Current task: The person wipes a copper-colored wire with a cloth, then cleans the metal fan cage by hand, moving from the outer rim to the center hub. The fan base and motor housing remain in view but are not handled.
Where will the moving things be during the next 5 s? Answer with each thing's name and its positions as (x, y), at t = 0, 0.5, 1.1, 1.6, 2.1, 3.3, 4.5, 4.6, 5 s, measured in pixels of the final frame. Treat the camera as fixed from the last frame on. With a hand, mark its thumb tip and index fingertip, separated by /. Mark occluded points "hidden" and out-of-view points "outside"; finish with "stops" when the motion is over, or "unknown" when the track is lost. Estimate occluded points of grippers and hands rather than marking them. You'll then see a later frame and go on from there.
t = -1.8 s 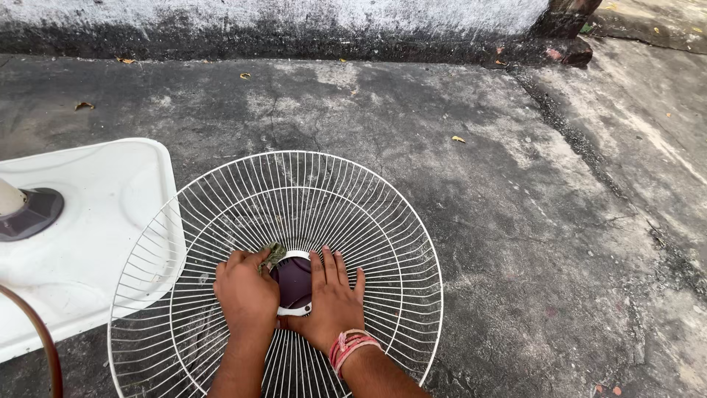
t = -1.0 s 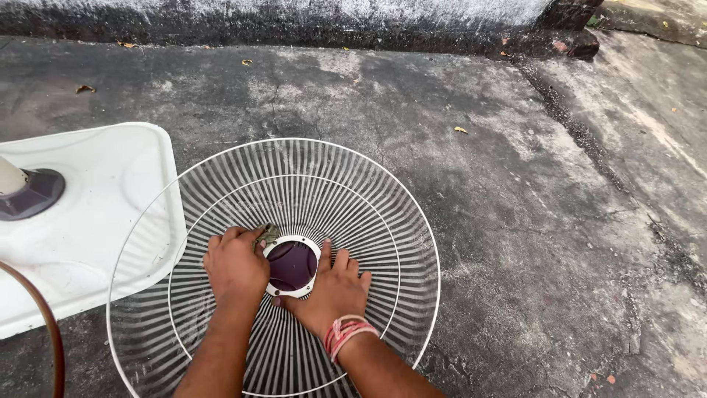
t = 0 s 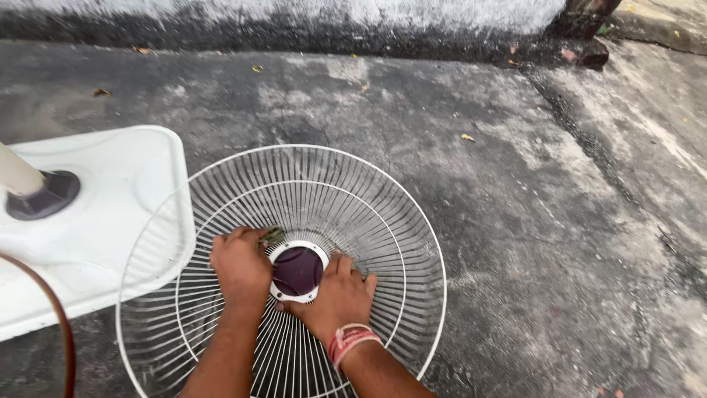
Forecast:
left hand: (260, 245)/(266, 229) (258, 259)/(264, 243) (262, 264)/(263, 245) (267, 244)/(268, 228) (269, 242)/(273, 232) (271, 251)/(273, 240) (268, 254)/(269, 240) (268, 253)/(270, 239) (264, 255)/(273, 237)
right hand: (273, 310)/(340, 253) (284, 326)/(321, 246) (286, 320)/(325, 247) (281, 298)/(331, 251) (275, 316)/(322, 245) (274, 315)/(325, 246) (274, 311)/(330, 249) (278, 305)/(329, 255) (290, 320)/(322, 243)

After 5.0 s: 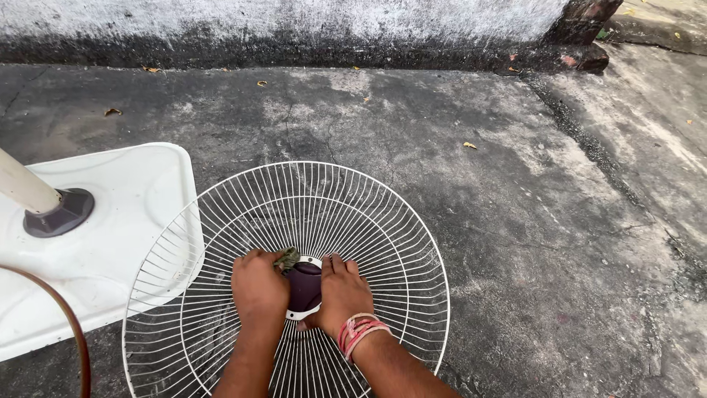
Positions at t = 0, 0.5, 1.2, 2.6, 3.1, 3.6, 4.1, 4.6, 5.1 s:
green cloth: (286, 260) (281, 261) (282, 274) (291, 260) (329, 261) (329, 267) (326, 298) (291, 305) (288, 280)
left hand: (273, 270)/(282, 252) (271, 275)/(273, 259) (274, 285)/(275, 266) (281, 271)/(284, 252) (316, 276)/(322, 263) (319, 282)/(326, 267) (316, 302)/(331, 290) (268, 308)/(294, 303) (326, 284)/(312, 266)
right hand: (300, 334)/(330, 257) (301, 335)/(331, 261) (294, 346)/(325, 263) (301, 335)/(346, 269) (321, 330)/(346, 272) (326, 317)/(339, 270) (310, 331)/(343, 266) (299, 343)/(347, 267) (328, 319)/(343, 266)

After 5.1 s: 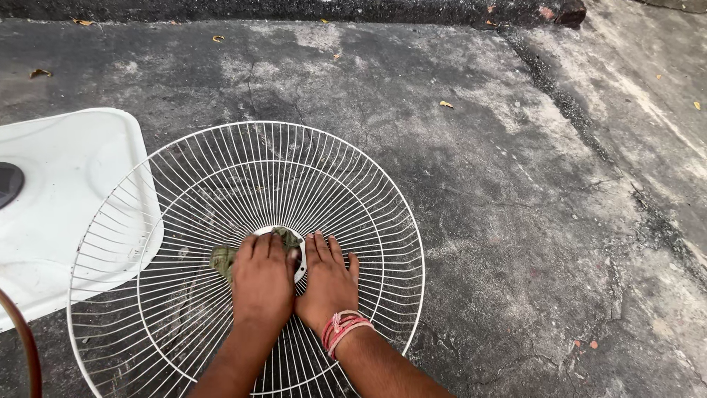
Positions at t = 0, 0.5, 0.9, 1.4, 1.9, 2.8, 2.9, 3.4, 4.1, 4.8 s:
white wire fan cage with purple hub: (274, 256) (277, 255) (276, 257) (273, 257) (261, 262) (249, 263) (279, 220) (250, 196) (228, 114) (234, 122)
green cloth: (252, 252) (260, 247) (258, 239) (216, 249) (170, 259) (31, 188) outside outside outside outside
left hand: (293, 254)/(278, 237) (271, 283)/(297, 267) (273, 288)/(271, 256) (284, 267)/(274, 269) (136, 239)/(144, 232) outside outside outside outside outside
right hand: (298, 290)/(313, 235) (272, 314)/(318, 235) (271, 314)/(318, 237) (291, 296)/(313, 237) (166, 381)/(204, 315) (101, 359)/(128, 337) (142, 247)/(129, 224) outside outside outside

